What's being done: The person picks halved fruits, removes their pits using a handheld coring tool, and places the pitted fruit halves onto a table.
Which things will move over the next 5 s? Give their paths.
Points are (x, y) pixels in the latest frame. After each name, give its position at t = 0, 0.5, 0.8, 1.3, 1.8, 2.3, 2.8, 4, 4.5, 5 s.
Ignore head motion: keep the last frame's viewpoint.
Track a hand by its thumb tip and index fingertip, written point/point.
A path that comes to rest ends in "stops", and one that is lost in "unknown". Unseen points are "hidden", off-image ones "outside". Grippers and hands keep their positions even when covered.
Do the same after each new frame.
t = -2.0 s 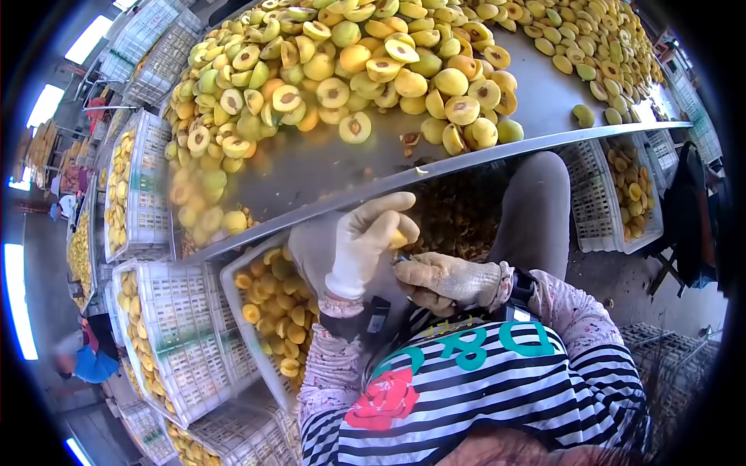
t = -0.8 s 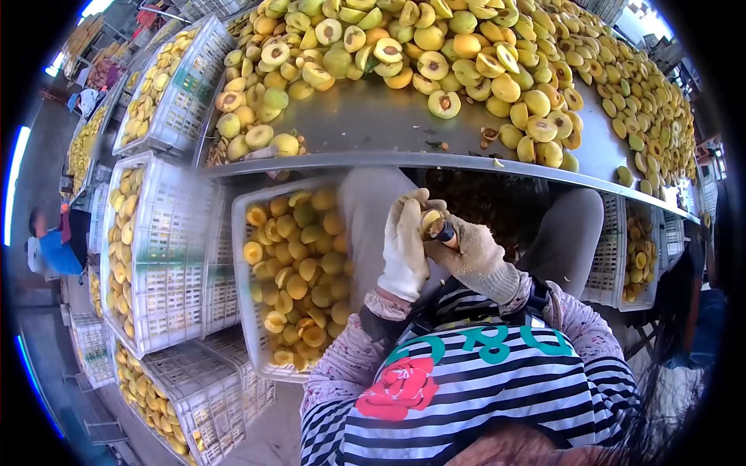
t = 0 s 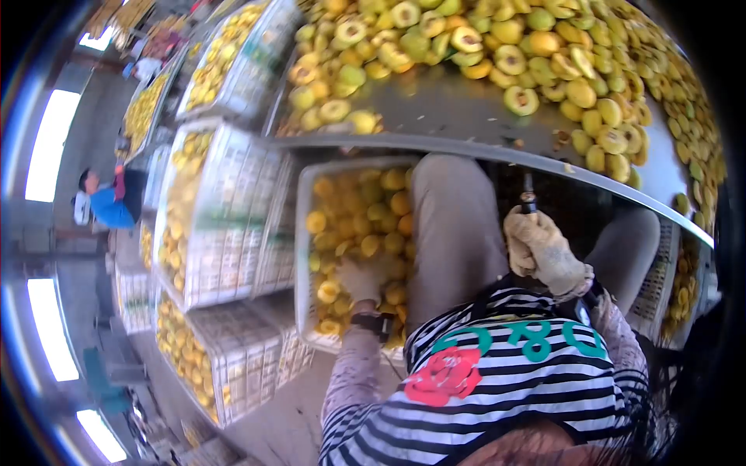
metal loop coring tool: (528, 196) (593, 198) (591, 193) (545, 213) (534, 229) (536, 232) (539, 230) (523, 199) (630, 210) (628, 214)
yellow-green peach half: (521, 100) (523, 100) (556, 146) (544, 200) (531, 204) (540, 214) (548, 216) hidden hidden hidden
yellow peach half: (582, 141) (582, 141) (582, 141) (582, 141) (582, 141) (582, 141) (582, 141) (582, 141) (597, 145) (592, 148)
left hand: (359, 263)/(347, 261) (525, 104)/(529, 87) (575, 150)/(575, 131) (547, 157)/(564, 177) (528, 177)/(543, 159) (567, 194)/(574, 202) (575, 202)/(578, 207) (319, 266)/(310, 262) (587, 151)/(593, 131) (460, 131)/(453, 129)
right hand: (514, 219)/(517, 231) (581, 213)/(582, 227) (593, 211)/(578, 221) (543, 231)/(531, 229) (536, 243)/(529, 270) (533, 241)/(535, 270) (534, 239)/(532, 263) (527, 208)/(518, 244) (626, 217)/(609, 239) (620, 225)/(609, 243)

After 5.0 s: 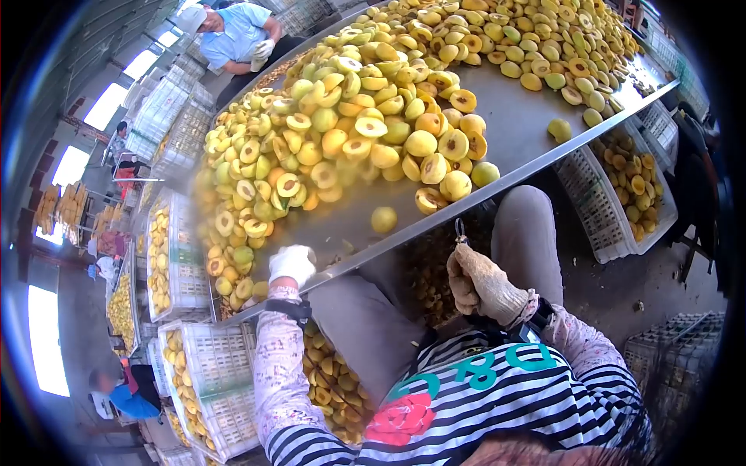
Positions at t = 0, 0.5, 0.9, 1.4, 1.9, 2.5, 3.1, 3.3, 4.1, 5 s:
metal loop coring tool: (460, 233) (443, 254) (388, 291) (394, 308) (412, 264) (462, 239) (404, 287) (396, 296) (391, 309) (389, 311)
yellow peach half: (384, 219) (392, 219) (373, 284) (386, 291) hidden hidden hidden hidden hidden hidden
yellow peach half: (429, 200) (429, 200) (429, 200) (429, 200) (429, 200) (427, 199) (387, 279) (380, 284) (390, 293) (397, 297)
left hand: (315, 264)/(313, 264) (383, 199)/(401, 198) (358, 272)/(378, 269) (378, 275)/(397, 262) (303, 350)/(305, 344) (431, 199)/(414, 189) (353, 264)/(380, 258) (349, 270)/(376, 268) (387, 266)/(398, 287) (391, 273)/(416, 264)
right hand: (459, 248)/(456, 272) (441, 274)/(448, 291) (382, 306)/(392, 307) (395, 317)/(411, 336) (414, 274)/(421, 294) (459, 257)/(458, 275) (398, 304)/(405, 308) (387, 312)/(394, 310) (384, 320)/(401, 336) (389, 314)/(407, 334)

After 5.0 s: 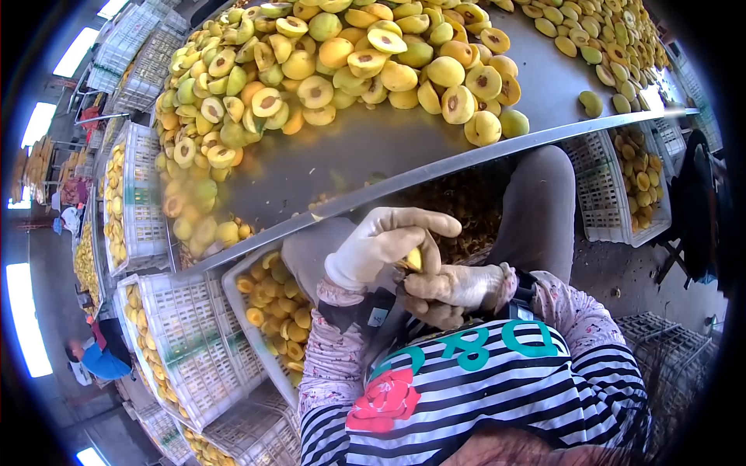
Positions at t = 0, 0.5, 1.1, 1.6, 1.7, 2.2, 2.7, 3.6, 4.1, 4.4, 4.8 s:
metal loop coring tool: (403, 277) (410, 276) (389, 262) (400, 237) (394, 241) (432, 217) (436, 214) (391, 253) (395, 238) (380, 282) (383, 272)
yellow peach half: (411, 257) (401, 255) (373, 253) hidden hidden hidden hidden hidden hidden hidden hidden
orange-yellow peach half: hidden hidden hidden hidden hidden hidden (317, 114) (361, 259) (371, 254) (357, 265) (365, 263)
left hand: (417, 230)/(447, 221) (385, 214)/(413, 203) (359, 247)/(373, 228) (286, 314)/(276, 308) (319, 328)/(305, 328) (310, 124)/(301, 100) (324, 123)/(307, 108) (329, 238)/(355, 219) (365, 264)/(361, 228) (340, 252)/(335, 249) (337, 236)/(352, 219)
right hand: (406, 283)/(423, 308) (432, 264)/(444, 307) (380, 284)/(383, 247) (392, 271)/(411, 284) (387, 276)/(400, 278) (425, 240)/(427, 248) (433, 220)/(424, 227) (389, 273)/(395, 287) (388, 262)/(393, 268) (373, 301)/(388, 301) (374, 292)/(385, 283)

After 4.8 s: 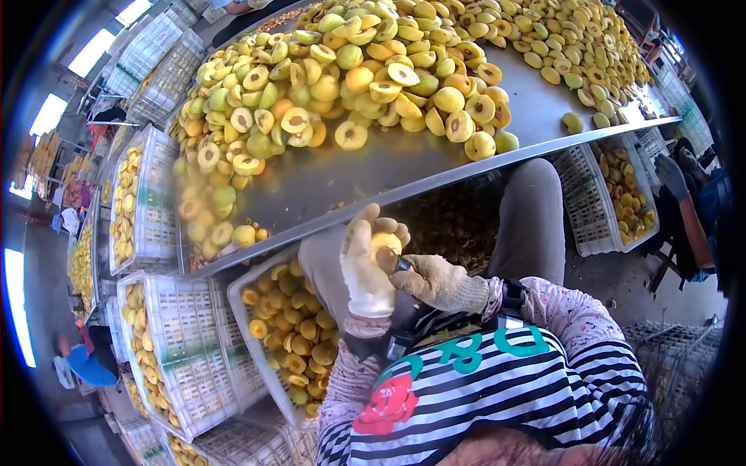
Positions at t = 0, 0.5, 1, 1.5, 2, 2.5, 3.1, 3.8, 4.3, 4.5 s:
metal loop coring tool: (399, 262) (413, 264) (403, 274) (416, 240) (412, 219) (462, 195) (418, 235) (411, 253) (415, 248) (414, 255)
orange-yellow peach half: (386, 248) (408, 241) (408, 254) (351, 257) hidden hidden hidden hidden hidden hidden
yellow peach half: (351, 135) (351, 135) (351, 135) (351, 135) (351, 135) (409, 149) (403, 214) (409, 228) stops
left hand: (363, 223)/(375, 211) (396, 217)/(415, 206) (407, 228)/(426, 223) (328, 237)/(344, 218) (302, 208)/(300, 198) (413, 160)/(401, 132) (370, 205)/(390, 192) (380, 223)/(404, 207) (374, 209)/(395, 190) (375, 208)/(395, 187)
right hand: (392, 276)/(399, 275) (407, 279)/(409, 290) (409, 282)/(417, 301) (424, 245)/(435, 281) (416, 231)/(421, 259) (465, 210)/(462, 228) (409, 247)/(409, 247) (403, 269)/(399, 274) (408, 257)/(407, 269) (408, 269)/(407, 287)

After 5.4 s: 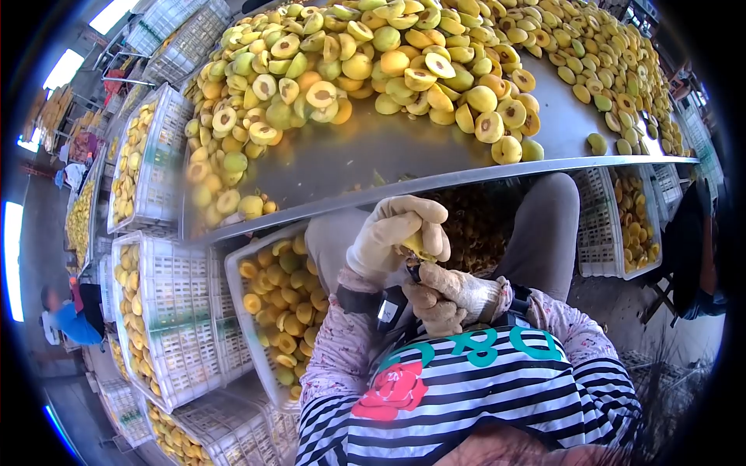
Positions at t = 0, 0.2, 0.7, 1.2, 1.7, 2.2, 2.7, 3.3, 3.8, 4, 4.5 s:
metal loop coring tool: (414, 268) (405, 270) (450, 203) (454, 195) (552, 192) (495, 214) (424, 241) (436, 232) (422, 244) (418, 255) (423, 241)
yellow peach half: (416, 242) (412, 254) (381, 258) hidden hidden hidden hidden hidden hidden hidden hidden
yellow peach half: hidden hidden hidden hidden hidden hidden (412, 224) (406, 238) (402, 243) (400, 242) (421, 218)
left hand: (413, 222)/(443, 213) (419, 233)/(447, 230) (362, 234)/(377, 219) (282, 260)/(267, 252) (482, 117)/(480, 105) (435, 156)/(429, 140) (375, 208)/(402, 197) (373, 219)/(401, 202) (377, 218)/(404, 217) (380, 214)/(404, 213) (415, 215)/(419, 199)
right hand: (421, 265)/(432, 302) (411, 274)/(423, 306) (456, 210)/(446, 247) (448, 209)/(448, 238) (544, 212)/(520, 215) (521, 206)/(508, 242) (419, 252)/(423, 276) (433, 240)/(431, 268) (421, 257)/(427, 285) (413, 267)/(421, 291) (417, 258)/(417, 282)

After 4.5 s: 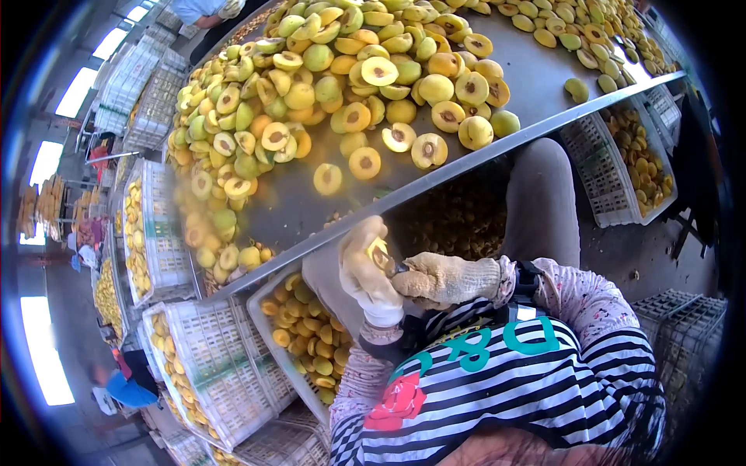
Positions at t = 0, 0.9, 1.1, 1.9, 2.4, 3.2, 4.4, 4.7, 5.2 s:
metal loop coring tool: (396, 267) (403, 264) (408, 263) (408, 273) (419, 251) (414, 286) (391, 268) (410, 280) (418, 237)
yellow peach half: (379, 254) (384, 254) (393, 253) (398, 258) (409, 223) (405, 265) hidden hidden hidden
left hand: (367, 256)/(376, 232) (360, 233)/(385, 229) (376, 231)/(397, 234) (389, 234)/(410, 226) (407, 209)/(414, 189) (392, 230)/(413, 211) (307, 365)/(293, 361) (395, 286)/(391, 270) (325, 176)/(312, 161)
right hand: (390, 288)/(403, 305) (393, 280)/(399, 280) (399, 282)/(403, 272) (405, 289)/(423, 310) (411, 262)/(418, 285) (429, 265)/(445, 306) (391, 282)/(406, 299) (407, 300)/(423, 291) (424, 253)/(427, 268)

